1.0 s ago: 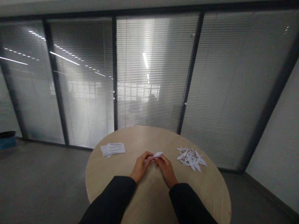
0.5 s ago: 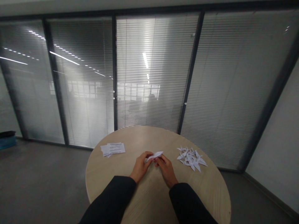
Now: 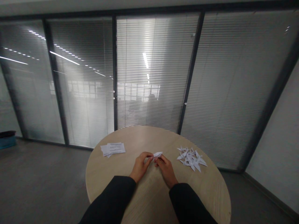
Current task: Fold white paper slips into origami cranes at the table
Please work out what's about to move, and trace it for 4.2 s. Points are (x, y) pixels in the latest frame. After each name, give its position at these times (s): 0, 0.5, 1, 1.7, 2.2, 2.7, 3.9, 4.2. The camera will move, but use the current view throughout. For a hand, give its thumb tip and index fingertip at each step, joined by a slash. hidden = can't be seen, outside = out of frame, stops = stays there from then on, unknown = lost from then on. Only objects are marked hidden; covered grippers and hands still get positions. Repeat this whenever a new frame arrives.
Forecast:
partly folded white paper crane: (156, 156) (155, 156) (154, 159) (156, 159) (155, 160) (154, 162) (154, 161) (150, 157)
left hand: (152, 157)/(153, 156) (152, 158)/(152, 158) (152, 159)/(151, 153) (155, 162)/(154, 162) (155, 162)/(155, 165) (156, 164)/(155, 167) (156, 166)/(154, 168) (150, 157)/(149, 157)

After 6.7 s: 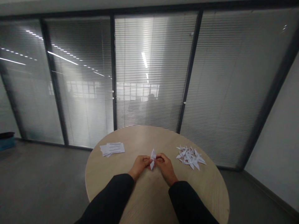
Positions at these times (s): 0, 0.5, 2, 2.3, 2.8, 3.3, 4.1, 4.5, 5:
partly folded white paper crane: (153, 159) (152, 160) (151, 157) (151, 156) (150, 158) (150, 158) (150, 159) (148, 157) (146, 155)
left hand: (154, 160)/(154, 163) (154, 161)/(154, 164) (152, 158)/(154, 159) (152, 158)/(154, 158) (151, 156)/(151, 159) (150, 155)/(153, 157) (153, 158)/(154, 158) (150, 155)/(151, 156) (149, 153)/(147, 157)
right hand: (154, 159)/(155, 158) (153, 158)/(153, 159) (155, 159)/(150, 156) (154, 157)/(155, 153) (153, 158)/(152, 158) (153, 157)/(150, 156) (153, 157)/(151, 157) (155, 154)/(150, 154) (149, 159)/(148, 163)

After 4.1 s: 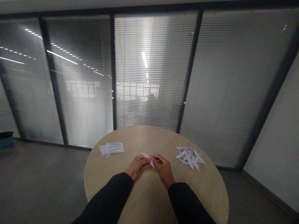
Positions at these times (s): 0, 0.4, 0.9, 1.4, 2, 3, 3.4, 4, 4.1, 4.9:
partly folded white paper crane: (149, 159) (148, 158) (146, 156) (147, 156) (147, 156) (149, 154) (150, 155) (148, 154) (148, 154) (153, 154)
left hand: (152, 159)/(153, 159) (150, 155)/(150, 157) (148, 154)/(147, 157) (150, 154)/(148, 157) (152, 157)/(149, 152) (151, 156)/(151, 159) (152, 158)/(151, 158) (150, 157)/(150, 156) (150, 156)/(149, 156) (153, 158)/(153, 157)
right hand: (152, 158)/(150, 157) (155, 155)/(149, 155) (148, 160)/(148, 164) (149, 160)/(149, 166) (149, 161)/(149, 165) (152, 159)/(150, 159) (153, 159)/(151, 158) (152, 158)/(150, 154) (152, 158)/(150, 156) (154, 156)/(153, 157)

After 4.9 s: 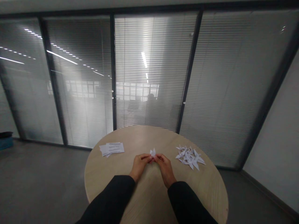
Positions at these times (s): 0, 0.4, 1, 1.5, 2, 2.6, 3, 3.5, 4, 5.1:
partly folded white paper crane: (153, 154) (152, 154) (151, 154) (151, 155) (153, 157) (151, 156) (152, 160) (153, 161) (153, 163) (154, 159)
left hand: (153, 157)/(154, 157) (153, 158)/(151, 153) (153, 158)/(151, 156) (153, 158)/(150, 158) (154, 159)/(152, 158) (153, 159)/(156, 162) (156, 162)/(157, 166) (156, 162)/(157, 167) (155, 159)/(156, 167) (156, 162)/(159, 163)

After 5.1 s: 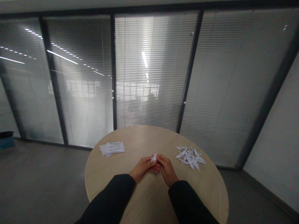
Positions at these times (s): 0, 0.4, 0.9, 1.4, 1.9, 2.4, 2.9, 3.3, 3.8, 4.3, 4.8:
left hand: (157, 161)/(159, 162) (158, 165)/(153, 158) (154, 162)/(152, 159) (152, 158)/(152, 154) (152, 158)/(152, 154) (152, 159)/(154, 154) (150, 158)/(153, 153) (150, 158)/(152, 153) (150, 157)/(151, 156) (153, 158)/(152, 156) (153, 157)/(152, 155)
right hand: (157, 155)/(152, 157) (158, 154)/(155, 156) (156, 154)/(154, 156) (154, 157)/(155, 154) (155, 156)/(156, 153) (155, 156)/(153, 152) (154, 157)/(151, 154) (154, 157)/(152, 154) (155, 156)/(154, 156) (155, 156)/(155, 156) (152, 157)/(152, 158)

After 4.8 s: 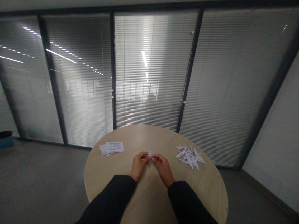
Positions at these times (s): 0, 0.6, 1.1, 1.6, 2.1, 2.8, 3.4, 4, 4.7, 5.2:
partly folded white paper crane: (150, 155) (152, 160) (153, 161) (151, 160) (152, 160) (153, 159) (154, 161) (153, 161) (152, 161) (151, 158)
left hand: (152, 157)/(151, 155) (154, 161)/(153, 162) (154, 159)/(154, 162) (151, 155)/(153, 159) (154, 160)/(152, 161) (153, 159)/(153, 160) (154, 161)/(155, 164) (154, 161)/(154, 164) (155, 163)/(152, 164) (152, 157)/(152, 159)

